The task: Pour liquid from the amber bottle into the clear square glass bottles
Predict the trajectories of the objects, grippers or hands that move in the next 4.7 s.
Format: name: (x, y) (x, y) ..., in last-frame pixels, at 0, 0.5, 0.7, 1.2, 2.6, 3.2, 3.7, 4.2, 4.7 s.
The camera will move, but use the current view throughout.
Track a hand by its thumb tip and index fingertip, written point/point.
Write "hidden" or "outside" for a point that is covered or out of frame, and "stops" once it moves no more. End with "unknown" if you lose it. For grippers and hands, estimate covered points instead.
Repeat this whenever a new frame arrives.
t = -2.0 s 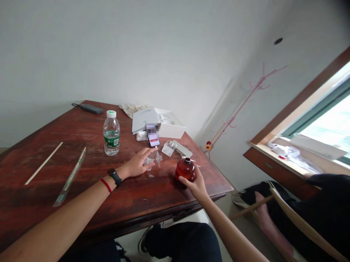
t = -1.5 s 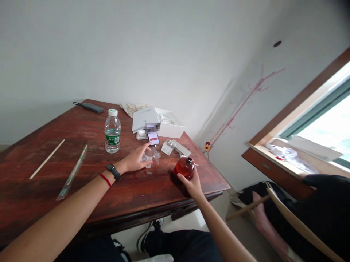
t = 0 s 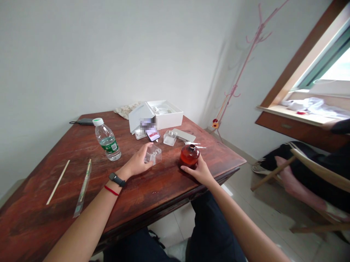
amber bottle: (190, 156) (189, 157) (190, 158) (190, 157) (176, 144) (177, 144) (175, 145) stops
left hand: (152, 161)/(154, 145) (159, 162)/(154, 146) (160, 162)/(155, 146) (159, 162)/(153, 146) (158, 161)/(150, 146) (158, 159)/(150, 145) stops
right hand: (181, 167)/(188, 150) (180, 167)/(188, 149) (181, 167)/(188, 150) (181, 167)/(189, 150) (175, 155)/(174, 136) (174, 153)/(176, 136) (173, 155)/(174, 137) (173, 156)/(173, 138) (172, 157)/(172, 139)

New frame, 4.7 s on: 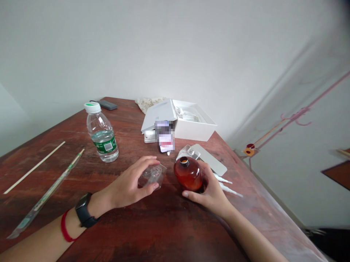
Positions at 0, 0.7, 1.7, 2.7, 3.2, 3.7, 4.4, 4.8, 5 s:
amber bottle: (189, 175) (187, 176) (195, 196) (193, 199) (188, 199) (186, 197) stops
clear square glass bottle: (153, 175) (154, 180) (156, 191) (155, 194) (152, 193) stops
left hand: (156, 185)/(159, 165) (162, 202)/(157, 160) (165, 219)/(166, 168) (163, 222)/(163, 177) (159, 221)/(157, 180) (156, 221)/(154, 179) (154, 220)/(153, 180) stops
right hand: (182, 192)/(190, 162) (182, 195)/(187, 163) (191, 223)/(189, 179) (193, 225)/(185, 180) (190, 224)/(178, 179) (191, 221)/(176, 178) (193, 221)/(177, 177) (191, 221)/(178, 178) (190, 222)/(177, 177)

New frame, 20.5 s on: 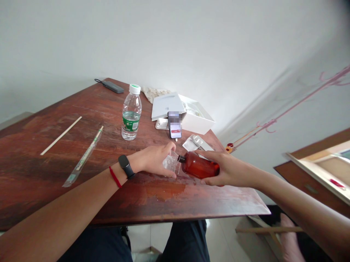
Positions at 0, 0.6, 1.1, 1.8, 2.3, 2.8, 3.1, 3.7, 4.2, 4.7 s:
amber bottle: (200, 165) (200, 165) (199, 165) (200, 166) (200, 166) (198, 166) (198, 168) (195, 171) (196, 159) (195, 148)
clear square glass bottle: (172, 164) (171, 164) (171, 164) (171, 164) (172, 164) (171, 164) (171, 163) (170, 163) (170, 159) (168, 148)
left hand: (174, 180)/(174, 155) (174, 180)/(174, 155) (174, 179)/(174, 155) (174, 179)/(174, 155) (174, 179)/(174, 155) (175, 179)/(173, 155) (175, 179)/(173, 155) (175, 178)/(173, 154) (174, 174)/(170, 153) (177, 156)/(165, 141)
right hand: (202, 182)/(190, 156) (202, 182)/(190, 155) (202, 182)/(190, 156) (202, 182)/(190, 156) (202, 182)/(190, 157) (199, 183)/(189, 155) (198, 184)/(189, 155) (195, 188)/(189, 158) (193, 172)/(194, 146) (188, 156)/(190, 140)

